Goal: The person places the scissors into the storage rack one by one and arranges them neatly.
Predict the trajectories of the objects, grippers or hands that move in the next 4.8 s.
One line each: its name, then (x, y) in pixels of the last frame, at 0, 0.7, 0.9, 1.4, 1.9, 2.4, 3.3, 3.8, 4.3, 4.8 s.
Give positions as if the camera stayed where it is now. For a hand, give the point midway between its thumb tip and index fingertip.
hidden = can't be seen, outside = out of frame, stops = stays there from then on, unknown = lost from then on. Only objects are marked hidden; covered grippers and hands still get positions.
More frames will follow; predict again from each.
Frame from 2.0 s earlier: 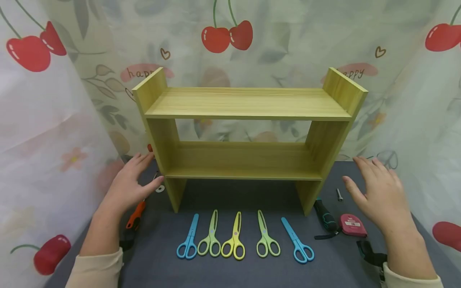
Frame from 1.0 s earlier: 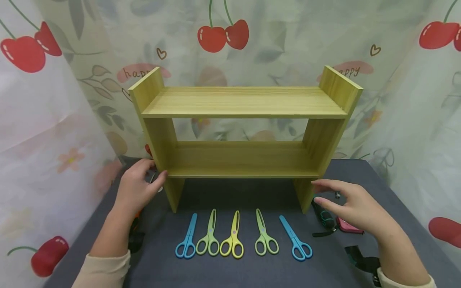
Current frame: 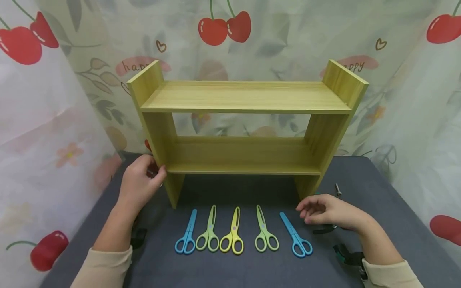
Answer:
blue scissors: (295, 237) (295, 237) (295, 237) (295, 236) (295, 235) (298, 226) (322, 214) (335, 204) (350, 198) (358, 188)
right hand: (300, 212) (300, 228) (300, 231) (301, 237) (303, 237) (308, 228) (330, 222) (344, 214) (355, 208) (366, 199)

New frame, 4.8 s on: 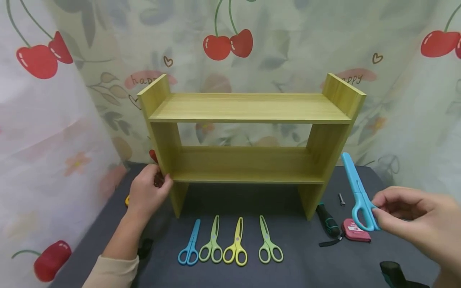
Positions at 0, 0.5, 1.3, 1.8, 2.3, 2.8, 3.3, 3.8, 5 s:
blue scissors: (360, 195) (357, 168) (329, 117) (302, 90) (263, 84) (231, 79) (200, 91) (184, 100) (168, 109)
right hand: (368, 206) (364, 182) (335, 130) (309, 103) (271, 95) (240, 90) (212, 99) (194, 105) (183, 105)

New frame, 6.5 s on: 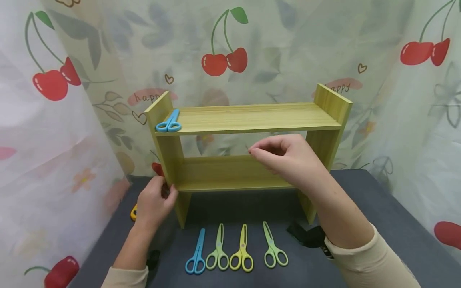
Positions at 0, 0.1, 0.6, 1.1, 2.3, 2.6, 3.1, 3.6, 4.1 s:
right hand: (250, 154) (256, 159) (278, 190) (281, 207) (282, 217) (283, 224) (283, 233) (280, 246) (281, 249)

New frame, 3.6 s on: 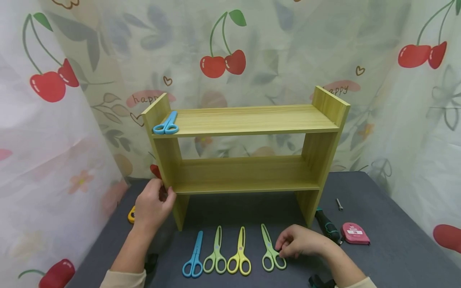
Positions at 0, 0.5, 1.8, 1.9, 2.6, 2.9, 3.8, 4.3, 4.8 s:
light green scissors: (270, 250) (269, 249) (297, 230) (301, 229) (322, 222) (327, 220) (348, 205) (349, 184) (344, 172)
right hand: (278, 248) (279, 252) (309, 234) (313, 233) (336, 229) (340, 227) (356, 215) (362, 197) (357, 185)

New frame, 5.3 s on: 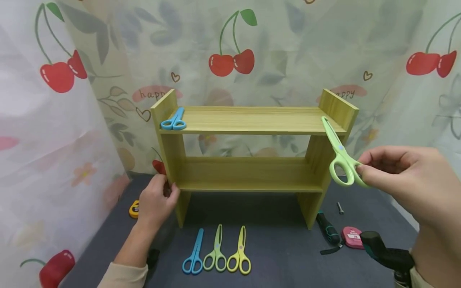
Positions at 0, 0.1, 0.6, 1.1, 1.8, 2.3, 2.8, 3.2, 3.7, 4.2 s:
light green scissors: (341, 154) (336, 149) (309, 122) (286, 105) (247, 93) (225, 92) (209, 101) (202, 113) (200, 119) (200, 119)
right hand: (353, 169) (347, 163) (320, 135) (299, 119) (261, 106) (240, 106) (229, 110) (219, 120) (216, 124) (219, 125)

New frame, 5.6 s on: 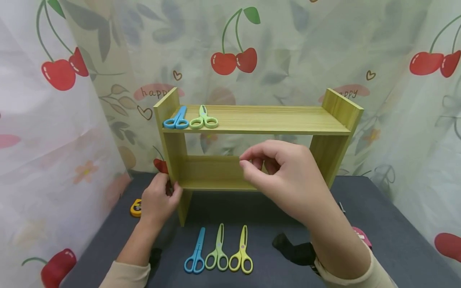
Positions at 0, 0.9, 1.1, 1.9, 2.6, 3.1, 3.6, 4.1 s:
right hand: (244, 165) (260, 198) (264, 203) (269, 216) (264, 222) (258, 224) (250, 231) (244, 248)

